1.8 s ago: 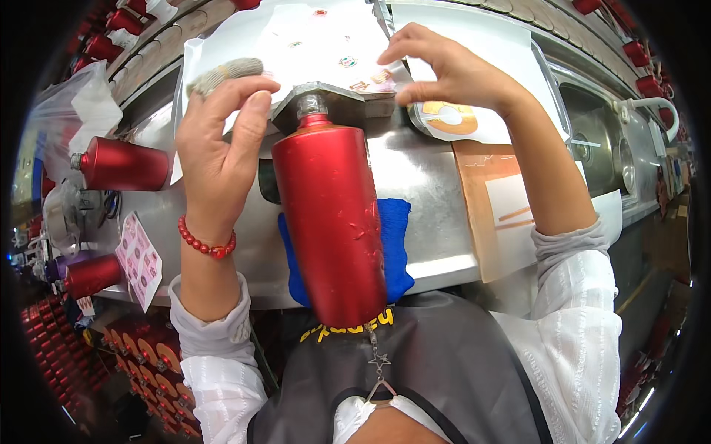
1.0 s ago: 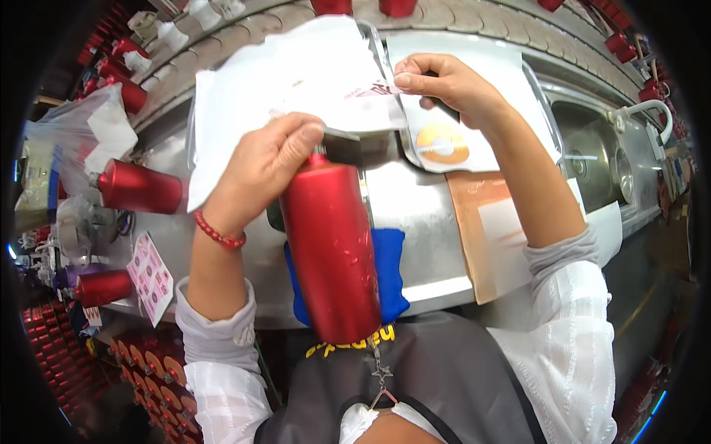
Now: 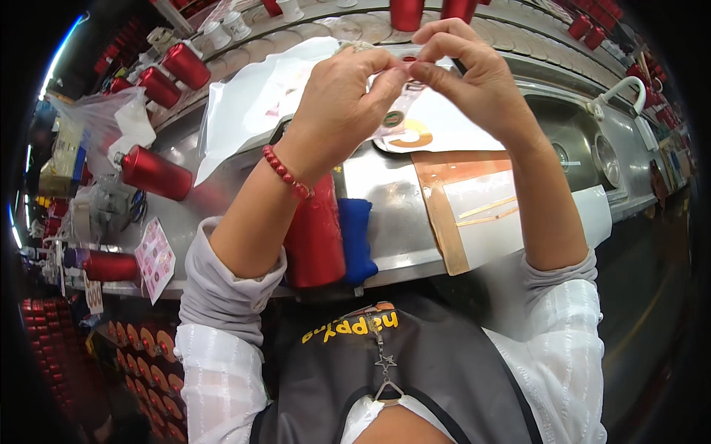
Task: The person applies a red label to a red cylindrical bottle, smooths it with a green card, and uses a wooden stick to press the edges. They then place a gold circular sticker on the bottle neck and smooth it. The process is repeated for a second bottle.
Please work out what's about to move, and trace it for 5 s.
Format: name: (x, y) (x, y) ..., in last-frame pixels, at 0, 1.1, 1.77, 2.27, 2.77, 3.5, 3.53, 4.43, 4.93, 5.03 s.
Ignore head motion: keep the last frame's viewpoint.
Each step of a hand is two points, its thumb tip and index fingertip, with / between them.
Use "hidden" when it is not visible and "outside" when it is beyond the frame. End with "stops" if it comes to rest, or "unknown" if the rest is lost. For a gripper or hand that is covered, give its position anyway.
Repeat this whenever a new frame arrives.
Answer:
red cylindrical bottle: (315, 231) (308, 203) (301, 207) (300, 204) (301, 204) (313, 206) (313, 206) (300, 209) (310, 207) (309, 206)
printed label decal: (402, 102) (355, 140) (301, 207) (296, 207) (297, 209) (313, 211) (313, 212) (297, 213) (310, 214) (310, 213)
dark green smoothing card: (449, 69) (444, 102) hidden hidden hidden hidden hidden hidden hidden hidden
left hand: (403, 76)/(400, 68) (336, 273)/(275, 207) (320, 248)/(295, 193) (315, 227)/(291, 171) (312, 223)/(294, 167) (295, 159)/(287, 140) (293, 160)/(287, 140) (300, 254)/(274, 177) (289, 164)/(282, 147) (289, 163)/(283, 148)
right hand: (413, 73)/(420, 66) (380, 119)/(410, 110) (306, 153)/(317, 145) (318, 204)/(302, 163) (322, 207)/(306, 163) (310, 153)/(323, 131) (311, 153)/(323, 130) (325, 260)/(338, 167) (317, 173)/(337, 138) (317, 172)/(337, 140)

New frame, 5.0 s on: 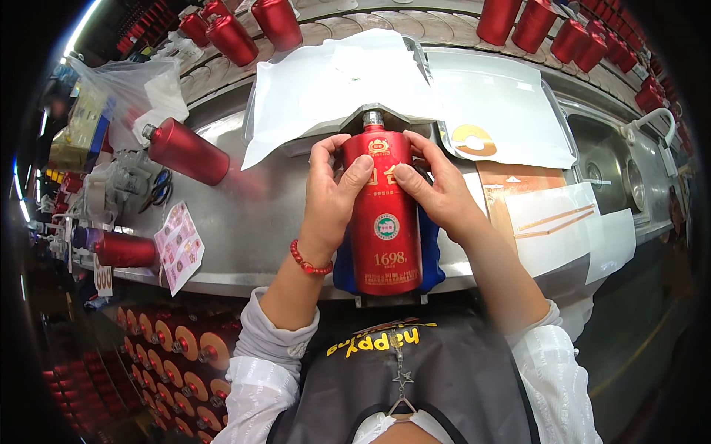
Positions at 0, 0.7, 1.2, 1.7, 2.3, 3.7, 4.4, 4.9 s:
red cylindrical bottle: (382, 206) (383, 208) (381, 235) (383, 210) (379, 211) (385, 206) (385, 211) (385, 203)
printed label decal: (386, 214) (386, 212) (385, 238) (386, 215) (385, 215) (386, 215) (388, 217) (384, 210)
dark green smoothing card: hidden (388, 142) (424, 260) (392, 160) (408, 252) (422, 181) (404, 246) (399, 216)
dark green smoothing card: (328, 183) (328, 183) (328, 183) (328, 183) (328, 183) (340, 183) (328, 247) (326, 204)
left hand: (363, 157)/(350, 140) (333, 150)/(334, 127) (367, 310)/(374, 265) (393, 282)/(342, 220) (334, 231)/(333, 197) (343, 175)/(332, 162) (327, 238)/(318, 222) (328, 194)/(320, 179)
right hand: (395, 171)/(406, 138) (386, 173)/(383, 157) (422, 242)/(426, 230) (390, 179)/(393, 161) (403, 258)/(399, 242) (419, 168)/(419, 146) (405, 244)/(412, 211) (398, 208)/(404, 178)

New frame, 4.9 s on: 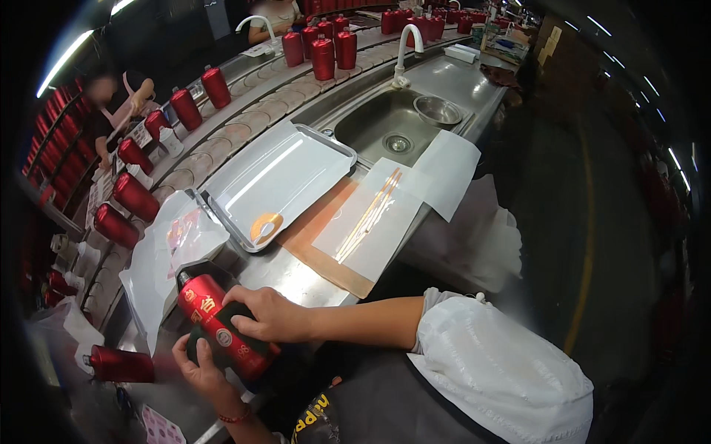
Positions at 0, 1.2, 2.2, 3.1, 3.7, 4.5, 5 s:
dark green smoothing card: (241, 324) hidden (341, 248) hidden hidden hidden hidden
dark green smoothing card: (202, 347) hidden hidden (218, 357) stops
thin gold strip: (372, 220) (363, 231) hidden (272, 365) stops
left hand: (198, 341)/(190, 335) (286, 347)/(283, 336) (277, 363)/(254, 341) (254, 374)/(254, 368) (255, 374)/(251, 385) (257, 371)/(252, 381) (260, 372)/(253, 381)
right hand: (235, 320)/(226, 300) (383, 209)/(368, 215) (345, 277)/(343, 275) (273, 361)/(276, 354) (274, 354)/(281, 343) (276, 355)/(287, 342) (280, 355)/(290, 342)

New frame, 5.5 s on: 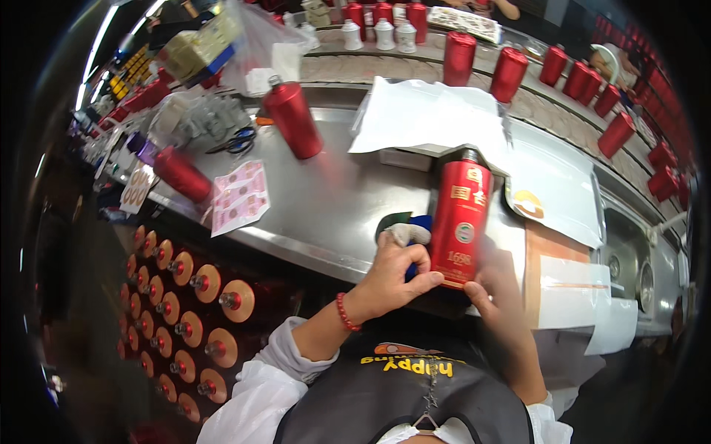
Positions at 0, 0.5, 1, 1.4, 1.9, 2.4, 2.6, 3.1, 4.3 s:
left hand: (437, 280)/(419, 275) (440, 278)/(422, 276) (442, 277)/(423, 272) (429, 273)/(418, 275) (422, 271)/(410, 273) (419, 271)/(408, 272) (421, 271)/(409, 271) (419, 274)/(412, 274) (418, 293)/(430, 281)

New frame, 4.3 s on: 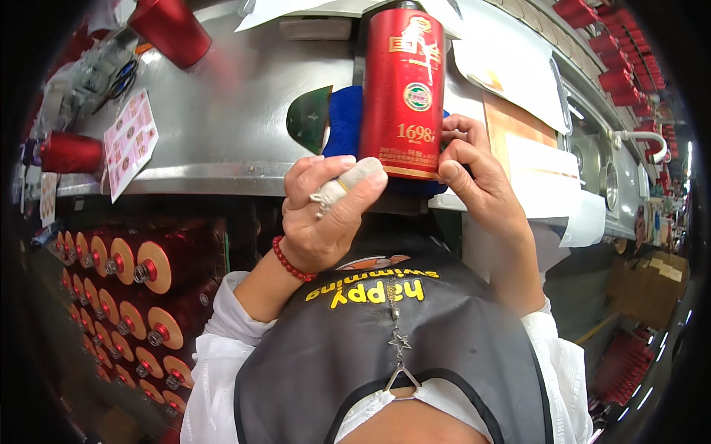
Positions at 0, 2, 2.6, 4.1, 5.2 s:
red cylindrical bottle: (403, 94) (410, 88) (411, 89) (420, 98) (415, 98)
printed label decal: (417, 93) (392, 89) hidden hidden hidden
thin gold strip: (411, 173) (429, 172) (432, 175) (393, 176) (393, 176)
left hand: (364, 192)/(380, 174) (409, 179)/(432, 150) (413, 176)/(434, 128) (347, 194)/(348, 156) (389, 183)/(366, 105)
right hand: (436, 170)/(441, 174) (453, 172)/(466, 180) (449, 180)/(457, 179) (434, 183)/(446, 185) (430, 185)/(435, 184)

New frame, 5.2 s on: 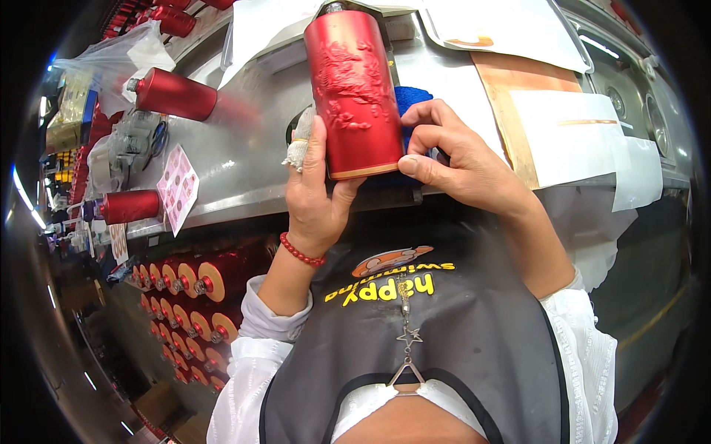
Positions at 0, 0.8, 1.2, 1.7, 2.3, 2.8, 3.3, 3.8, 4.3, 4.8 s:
dark green smoothing card: hidden hidden hidden hidden (418, 170) (423, 159) (423, 168) (418, 177) (418, 180) (433, 164)
thin gold strip: (366, 171) (371, 171) (377, 170) (383, 170) (370, 169) (388, 164) (371, 165) (380, 170) (364, 174) (370, 172)
left hand: (372, 176)/(317, 117) (336, 183)/(309, 113) (353, 169)/(306, 103) (376, 160)/(312, 99) (380, 171)/(353, 113) (398, 168)/(369, 108) (367, 166)/(325, 121) (389, 166)/(369, 104) (376, 176)/(327, 123) (361, 188)/(324, 119)
right hand: (403, 170)/(417, 166) (428, 173)/(417, 143) (418, 189)/(397, 163) (418, 185)/(396, 165) (410, 150)/(411, 137) (421, 143)/(421, 134) (420, 147)/(420, 137) (414, 158)/(416, 146) (412, 163)/(415, 151) (428, 150)/(433, 135)

